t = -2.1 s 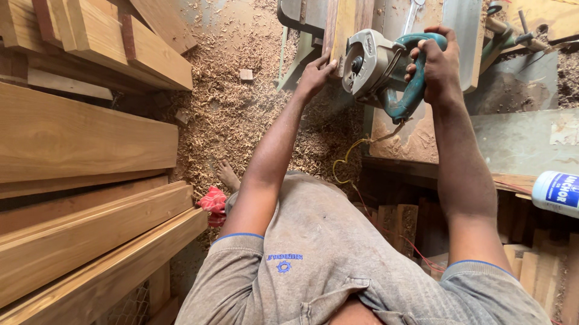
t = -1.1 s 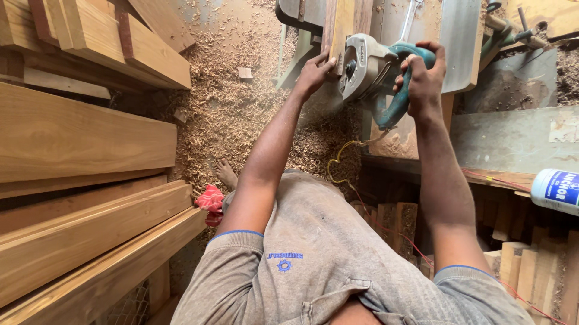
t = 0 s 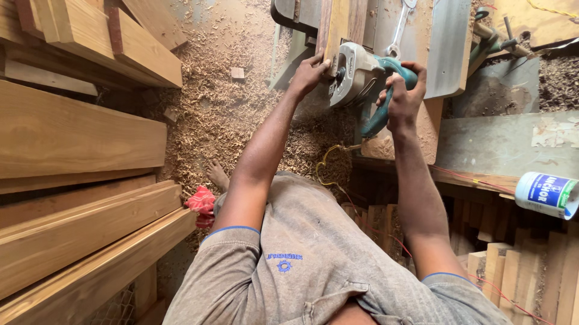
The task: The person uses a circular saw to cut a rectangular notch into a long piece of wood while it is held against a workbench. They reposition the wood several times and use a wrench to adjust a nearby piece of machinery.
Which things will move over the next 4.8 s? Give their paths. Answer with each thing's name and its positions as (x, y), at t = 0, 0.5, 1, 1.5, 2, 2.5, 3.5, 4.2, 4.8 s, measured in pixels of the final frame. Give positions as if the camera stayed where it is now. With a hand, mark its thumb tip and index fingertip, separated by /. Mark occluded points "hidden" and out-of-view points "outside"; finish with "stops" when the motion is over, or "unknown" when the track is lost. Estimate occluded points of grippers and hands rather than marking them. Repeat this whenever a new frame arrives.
teal and silver circular saw: (365, 79) (366, 79) (366, 80) (368, 78) (373, 74) (387, 62) (391, 63) (389, 64) (387, 68)
right hand: (396, 76)/(404, 64) (395, 79)/(405, 67) (395, 77)/(404, 65) (397, 73)/(406, 60) (406, 61)/(417, 46) (429, 27)/(429, 15) (430, 31)/(432, 17) (427, 38)/(432, 22) (422, 43)/(429, 29)

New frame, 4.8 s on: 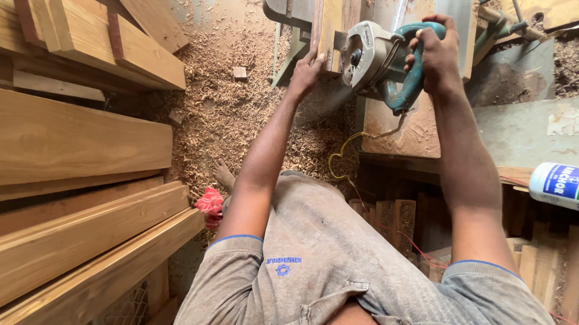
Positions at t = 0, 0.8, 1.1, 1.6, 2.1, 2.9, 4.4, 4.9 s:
teal and silver circular saw: (385, 61) (379, 67) (373, 68) (375, 67) (376, 64) (378, 60) (424, 105) (440, 104)
long notched wooden beam: (336, 23) (338, 18) (338, 18) (338, 19) (338, 19) (339, 16) outside outside
left hand: (322, 56)/(316, 41) (323, 57)/(317, 42) (323, 55)/(316, 40) (325, 56)/(318, 42) (325, 56)/(318, 43) (326, 57)/(320, 45) (316, 49)/(306, 38) (362, 51)/(326, 12)
right hand: (420, 34)/(427, 19) (410, 56)/(419, 42) (404, 64)/(413, 52) (406, 63)/(415, 50) (408, 58)/(417, 46) (412, 52)/(421, 38) (476, 87)/(469, 87) (492, 102)/(482, 98)

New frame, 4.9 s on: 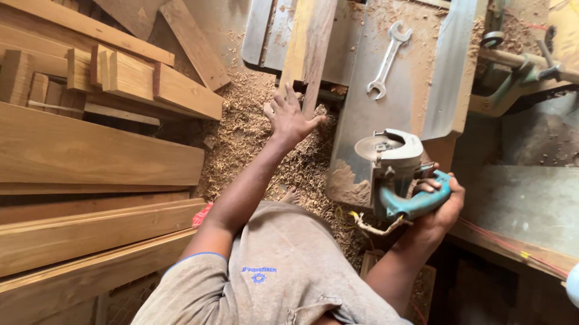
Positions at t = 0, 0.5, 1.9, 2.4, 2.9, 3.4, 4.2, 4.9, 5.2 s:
teal and silver circular saw: (401, 173) (407, 173) (391, 167) (391, 167) (381, 171) (377, 170) (369, 167) (302, 168) (290, 172)
long notched wooden beam: (309, 41) (306, 30) (294, 20) (306, 59) (300, 68) (293, 70) (293, 70) (288, 88) (293, 92)
left hand: (321, 116)/(285, 83) (300, 105)/(276, 75) (266, 98)/(253, 70) (277, 97)/(275, 94) (293, 109)/(294, 105) (287, 103)/(280, 96) (239, 130)/(240, 129) (268, 131)/(271, 118) (275, 133)/(280, 121)
right hand: (453, 178)/(447, 172) (458, 179)/(450, 176) (437, 181)/(436, 173) (437, 183)/(435, 175) (426, 184)/(428, 175) (423, 183)/(426, 175) (414, 176)/(418, 167) (331, 153)/(340, 135) (309, 155)/(323, 141)

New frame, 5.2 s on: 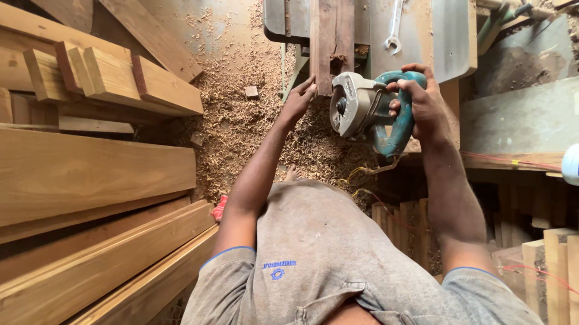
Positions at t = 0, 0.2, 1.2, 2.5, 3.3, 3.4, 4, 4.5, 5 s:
teal and silver circular saw: (373, 108) (369, 102) (370, 100) (372, 99) (368, 97) (368, 97) (361, 104) stops
left hand: (315, 86)/(313, 74) (314, 85)/(314, 74) (317, 84)/(318, 74) (321, 85)/(322, 77) (327, 86)/(319, 71) stops
right hand: (401, 82)/(407, 66) (400, 78)/(406, 62) (403, 70)/(407, 55) (405, 73)/(410, 57) (400, 74)/(405, 58) (398, 78)/(405, 62) (390, 98)/(398, 82) stops

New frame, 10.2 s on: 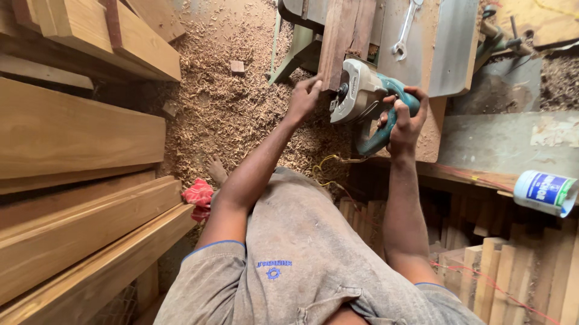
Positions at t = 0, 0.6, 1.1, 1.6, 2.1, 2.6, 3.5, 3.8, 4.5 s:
teal and silver circular saw: (366, 97) (369, 86) (382, 73) (384, 79) (384, 86) (383, 92) (379, 90) stops
long notched wooden beam: (346, 32) (336, 47) stops
left hand: (319, 84)/(320, 76) (398, 143)/(403, 95) (437, 101)/(425, 44) (437, 110)/(423, 54) (433, 120)/(425, 68) (428, 134)/(425, 83) (422, 134)/(422, 83) stops
right hand: (398, 103)/(407, 88) (410, 63)/(411, 53) (447, 23)/(426, 23) (443, 32)/(426, 33) (448, 41)/(430, 43) (447, 57)/(433, 57) (443, 58)/(431, 58) stops

